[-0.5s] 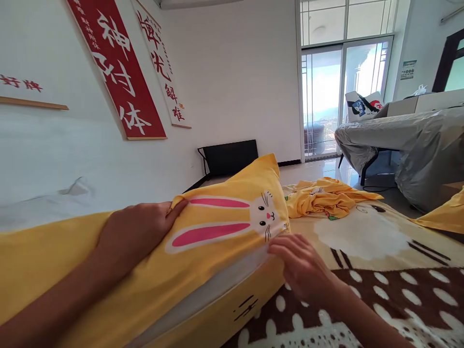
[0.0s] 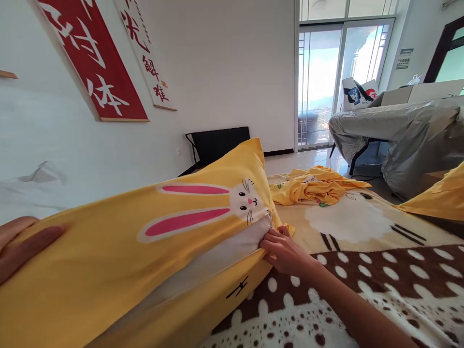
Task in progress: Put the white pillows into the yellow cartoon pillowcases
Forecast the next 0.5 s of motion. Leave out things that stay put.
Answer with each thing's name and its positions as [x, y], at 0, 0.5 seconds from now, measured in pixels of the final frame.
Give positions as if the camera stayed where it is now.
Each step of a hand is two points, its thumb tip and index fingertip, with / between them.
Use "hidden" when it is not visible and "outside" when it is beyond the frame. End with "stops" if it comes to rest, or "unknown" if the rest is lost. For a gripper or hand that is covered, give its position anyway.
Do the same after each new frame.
yellow rabbit pillowcase: [160, 251] [151, 247]
white pillow: [192, 274] [237, 252]

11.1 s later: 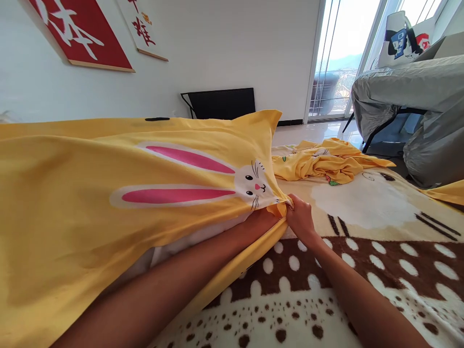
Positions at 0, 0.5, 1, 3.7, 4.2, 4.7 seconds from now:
yellow rabbit pillowcase: [145, 198] [144, 202] [145, 201] [265, 227] [267, 253] [242, 213]
white pillow: [167, 251] [163, 254] [164, 254] [255, 169] [254, 190] [233, 173]
left hand: [281, 210]/[286, 206] [278, 206]/[281, 211] [284, 204]/[282, 201] [181, 105]/[182, 106] [194, 304]/[217, 298] [215, 240]/[220, 225]
right hand: [288, 205]/[283, 206] [281, 210]/[283, 213] [278, 208]/[275, 211] unknown

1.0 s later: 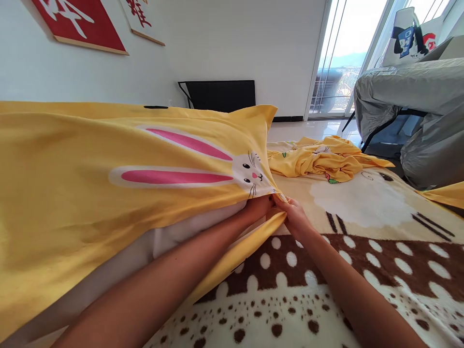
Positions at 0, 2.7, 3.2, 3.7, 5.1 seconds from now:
yellow rabbit pillowcase: [141, 189] [261, 217] [262, 242] [239, 203] [204, 232]
white pillow: [160, 242] [254, 159] [252, 180] [232, 163] [185, 197]
left hand: [281, 198]/[279, 195] [181, 88]/[182, 90] [189, 288]/[211, 284] [211, 228]/[217, 215] unknown

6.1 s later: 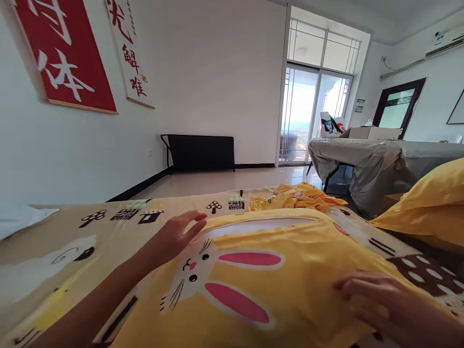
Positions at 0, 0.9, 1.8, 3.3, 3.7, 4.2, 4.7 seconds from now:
yellow rabbit pillowcase: [261, 276] [251, 235] [236, 222] [249, 218] stops
white pillow: [254, 227] [237, 183] [242, 237] [255, 234] [254, 237] [253, 238] [247, 245]
left hand: [205, 224]/[206, 222] [204, 181]/[180, 194] [201, 243]/[187, 268] [165, 268]/[178, 257] [167, 269]/[176, 267] [156, 273]/[159, 280] [157, 280]/[152, 288]
right hand: [346, 304]/[337, 292] [297, 175]/[311, 182] [298, 219]/[301, 229] [200, 274]/[197, 280] [197, 280]/[196, 284] [195, 278]/[184, 275] [200, 292]/[192, 300]

